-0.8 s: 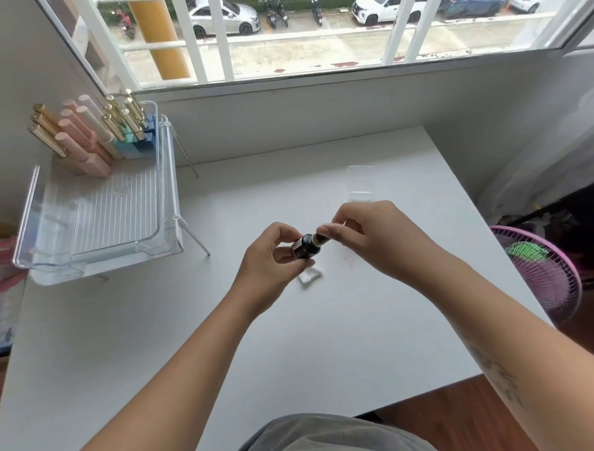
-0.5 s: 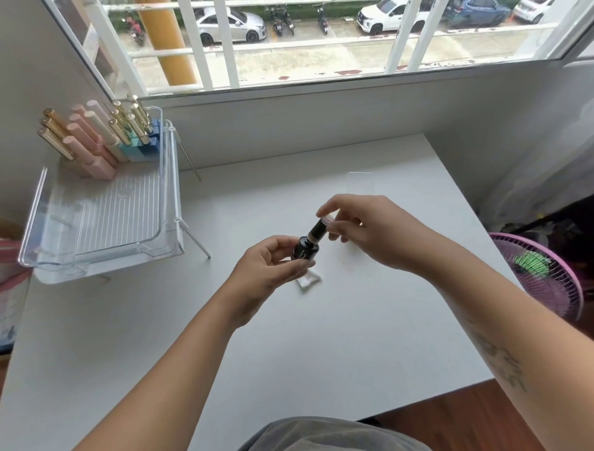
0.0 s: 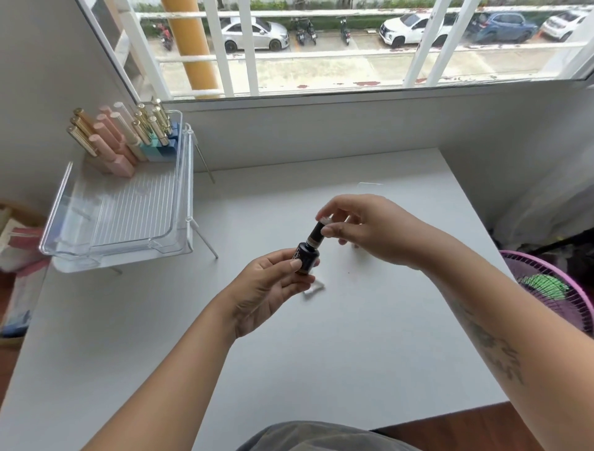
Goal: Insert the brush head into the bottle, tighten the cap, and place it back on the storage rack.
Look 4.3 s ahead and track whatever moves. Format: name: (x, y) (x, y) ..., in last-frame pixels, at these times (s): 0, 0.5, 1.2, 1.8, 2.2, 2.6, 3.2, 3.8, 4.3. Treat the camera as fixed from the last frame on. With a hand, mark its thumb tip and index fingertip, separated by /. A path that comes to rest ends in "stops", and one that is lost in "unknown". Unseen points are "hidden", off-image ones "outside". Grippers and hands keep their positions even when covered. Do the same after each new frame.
black nail polish bottle with cap: (307, 253) (307, 250) (301, 241) (307, 237) (309, 241) (316, 243) (304, 224) (142, 151) (128, 160)
left hand: (303, 263)/(315, 254) (302, 260)/(311, 249) (300, 251)/(309, 241) (304, 246)/(315, 237) (307, 250)/(316, 241) (316, 253)/(322, 243) (300, 234)/(298, 226) (122, 176)/(123, 174) (127, 192)/(125, 186)
right hand: (321, 227)/(318, 224) (313, 220)/(319, 222) (308, 214)/(301, 209) (301, 206)/(316, 207) (304, 212)/(317, 214) (324, 214)/(321, 213) (300, 191)/(302, 194) (131, 127)/(133, 125) (119, 147)/(128, 147)

